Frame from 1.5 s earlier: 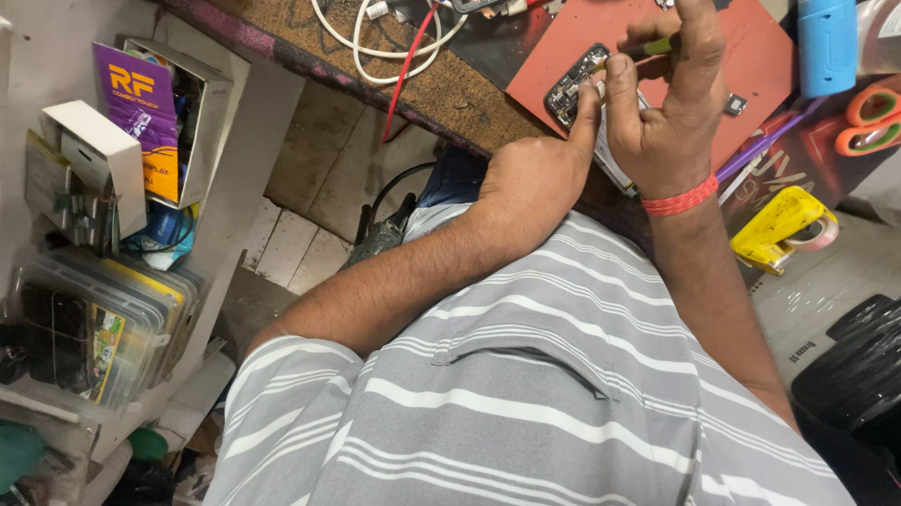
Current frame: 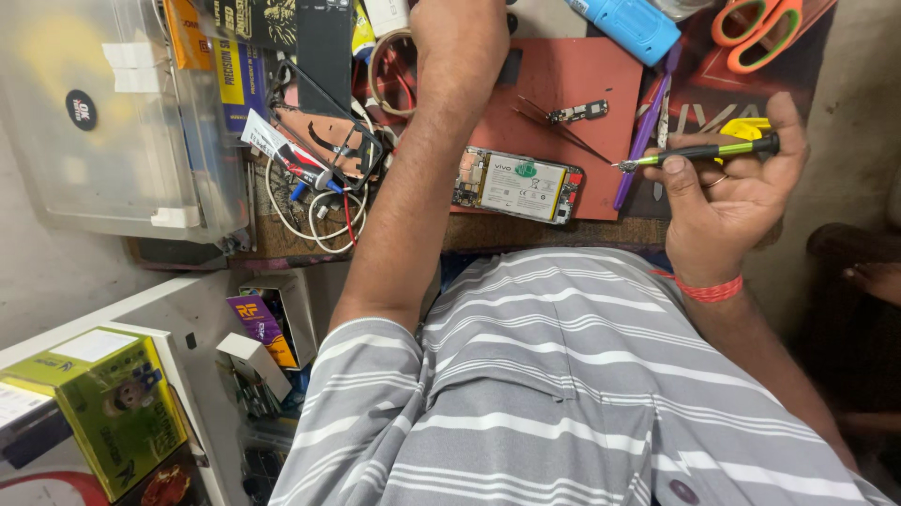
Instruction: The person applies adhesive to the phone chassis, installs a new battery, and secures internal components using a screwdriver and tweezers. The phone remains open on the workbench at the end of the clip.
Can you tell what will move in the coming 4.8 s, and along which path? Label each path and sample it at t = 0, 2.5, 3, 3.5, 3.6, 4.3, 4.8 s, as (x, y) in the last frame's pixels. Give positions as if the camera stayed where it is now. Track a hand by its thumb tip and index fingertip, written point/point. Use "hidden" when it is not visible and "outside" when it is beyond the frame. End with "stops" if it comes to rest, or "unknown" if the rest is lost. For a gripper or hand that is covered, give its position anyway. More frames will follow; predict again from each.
black and green precision screwdriver: (701, 152) (682, 162) (572, 166) (565, 218) (562, 224) (571, 219) (574, 209)
left hand: (494, 9)/(484, 9) (438, 15)/(441, 45) (450, 222)/(462, 213) (494, 237)/(499, 224) (493, 238)/(498, 225) (502, 240)/(508, 225) (501, 239)/(509, 221)
right hand: (676, 160)/(772, 109) (662, 165)/(755, 108) (552, 208)/(614, 121) (537, 225)/(628, 196) (537, 233)/(630, 202) (539, 232)/(643, 180) (539, 220)/(635, 160)

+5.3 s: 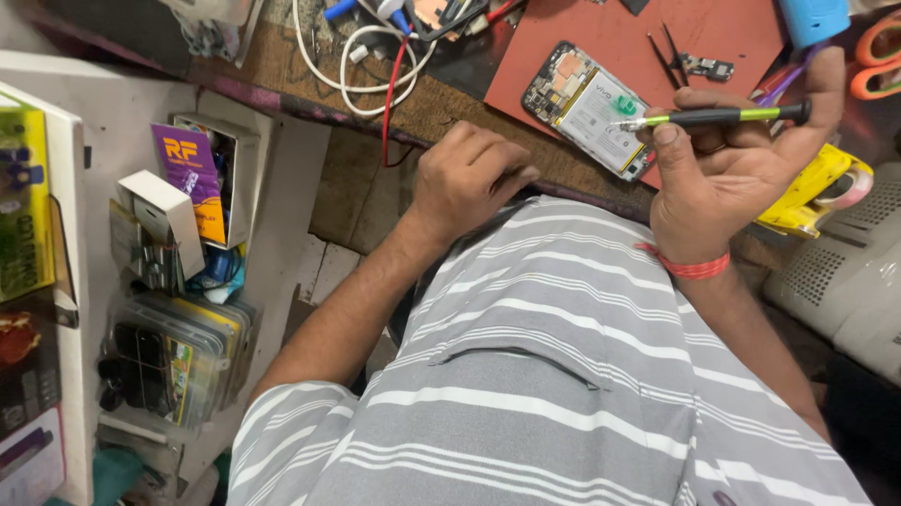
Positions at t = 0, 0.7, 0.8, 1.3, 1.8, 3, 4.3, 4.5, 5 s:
black and green precision screwdriver: (715, 117) (604, 96) (602, 92) (583, 99) (567, 95) (570, 91) (565, 100) (552, 94) (558, 93)
left hand: (538, 171)/(522, 153) (545, 148)/(522, 141) (546, 148)/(521, 138) (543, 147)/(522, 131) (539, 148)/(519, 139) (533, 147)/(510, 145) (538, 141)/(521, 139) (541, 136)/(524, 137) (542, 143)/(529, 140)
right hand: (662, 128)/(820, 86) (573, 110)/(639, 55) (568, 106)/(633, 57) (557, 113)/(606, 55) (568, 99)/(585, 42) (567, 103)/(590, 48) (554, 110)/(576, 56) (551, 114)/(568, 75) (548, 108)/(572, 59)

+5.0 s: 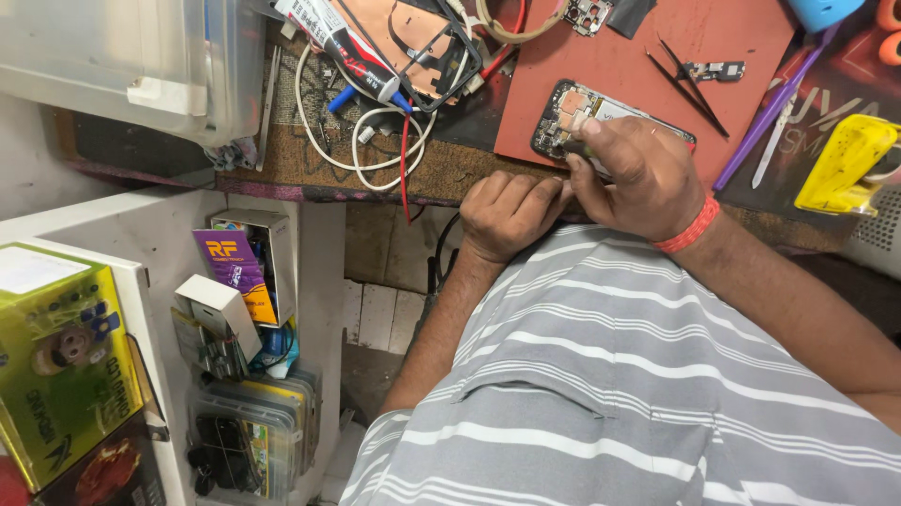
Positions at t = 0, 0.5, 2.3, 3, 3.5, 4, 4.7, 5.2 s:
motherboard cover with black flap: (607, 14) (607, 14) (607, 14) hidden hidden hidden (564, 119) (561, 122)
left hand: (567, 182)/(553, 183) (570, 183)/(552, 181) (582, 183)/(563, 185) (585, 186)/(563, 188) (579, 191)/(553, 194) (580, 189)/(555, 194) (581, 186)/(563, 159) (583, 184)/(558, 156)
right hand: (568, 156)/(589, 120) (572, 160)/(587, 125) (837, 77)/(849, 76) unknown

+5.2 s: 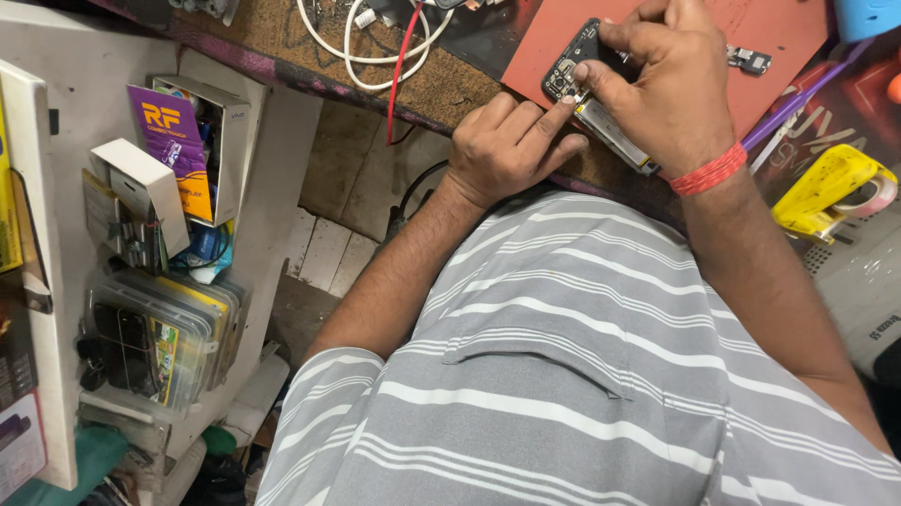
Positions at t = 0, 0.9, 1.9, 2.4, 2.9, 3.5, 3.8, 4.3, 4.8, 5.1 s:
motherboard cover with black flap: (577, 65) (597, 64) (606, 34) stops
small black speaker module: (746, 59) hidden (765, 150) (700, 146) (690, 154) (622, 152) (594, 151) (623, 160) (630, 178) (647, 179)
purple toothbrush: (802, 96) (802, 96) (802, 96) (802, 96) (802, 96) (802, 96) (749, 137) (783, 178) (675, 193) (702, 183)
left hand: (582, 138)/(566, 99) (581, 146)/(593, 73) (668, 148)/(707, 77) (678, 141)/(685, 125) (675, 155)/(688, 132) (592, 159)/(593, 145) (589, 154)/(589, 139) (614, 163)/(620, 145) (625, 177)/(630, 164) (627, 181)/(639, 164)
right hand: (585, 72)/(606, 38) (710, 82)/(691, 53) (763, 154)/(808, 131) (712, 186)/(834, 161) (707, 174)/(763, 169) (860, 136)/(863, 131) (779, 110)/(810, 106) (769, 197)/(806, 142) (686, 220)/(673, 187) (701, 200)/(710, 167)

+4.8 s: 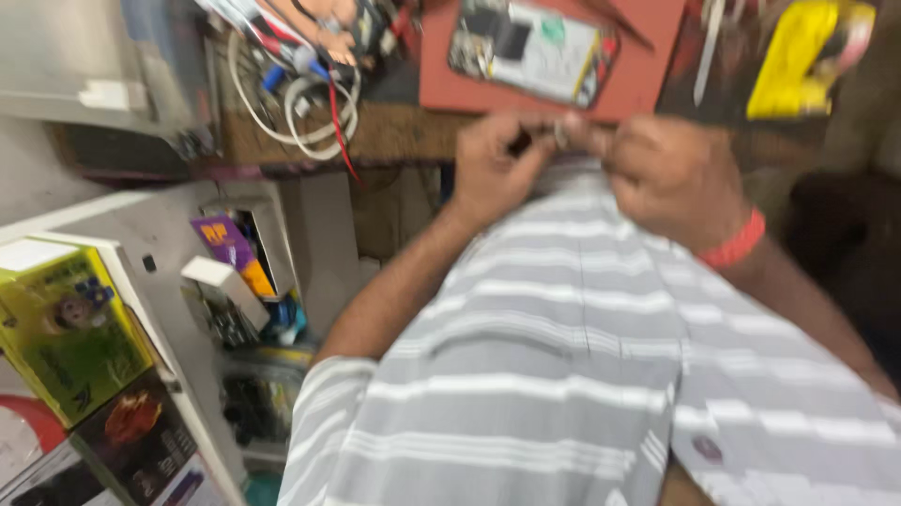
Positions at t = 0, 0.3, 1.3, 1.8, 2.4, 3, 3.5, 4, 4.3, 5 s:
small black speaker module: (563, 135) (573, 130) hidden hidden (589, 65) (587, 67) (589, 59) stops
purple toothbrush: (588, 135) (615, 112) (641, 56) (634, 65) (642, 34) (620, 43) (631, 15) outside outside outside
left hand: (553, 137)/(551, 124) (551, 141)/(550, 123) (563, 119)/(566, 91) (546, 117)/(542, 90) (554, 103)/(477, 24) (569, 87)/(480, 23) (576, 81)/(486, 36) (581, 65)/(502, 34) (571, 70)/(495, 38) (543, 115)/(475, 26)
right hand: (618, 153)/(579, 132) (626, 128)/(614, 96) (624, 64)/(608, 41) (617, 65)/(607, 57) (600, 57)/(597, 31) (593, 62)/(595, 25) (591, 49)/(626, 6) (590, 57)/(624, 8) (617, 11)/outside (609, 33)/(606, 4)

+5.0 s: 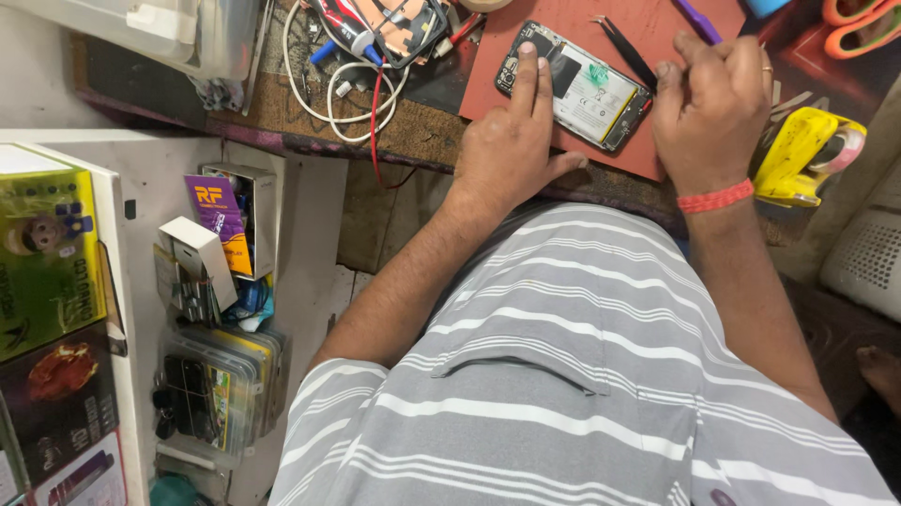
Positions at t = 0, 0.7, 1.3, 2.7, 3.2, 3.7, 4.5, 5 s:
dark hollow phone frame: (400, 24) (400, 24) (400, 24) (637, 189) (569, 77) (567, 76) (563, 84) (684, 81)
left hand: (578, 159)/(537, 63) (581, 131)/(541, 60) (574, 114)/(533, 48) (581, 177)/(606, 172) (498, 103)/(496, 65) (499, 89)/(498, 69) (483, 91)/(490, 52) (547, 136)/(532, 66)
right hand: (658, 100)/(663, 74) (611, 145)/(633, 134) (611, 143)/(631, 133) (615, 248)/(628, 161) (560, 134)/(600, 34) (561, 138)/(592, 44) (580, 135)/(605, 63) (695, 113)/(708, 53)

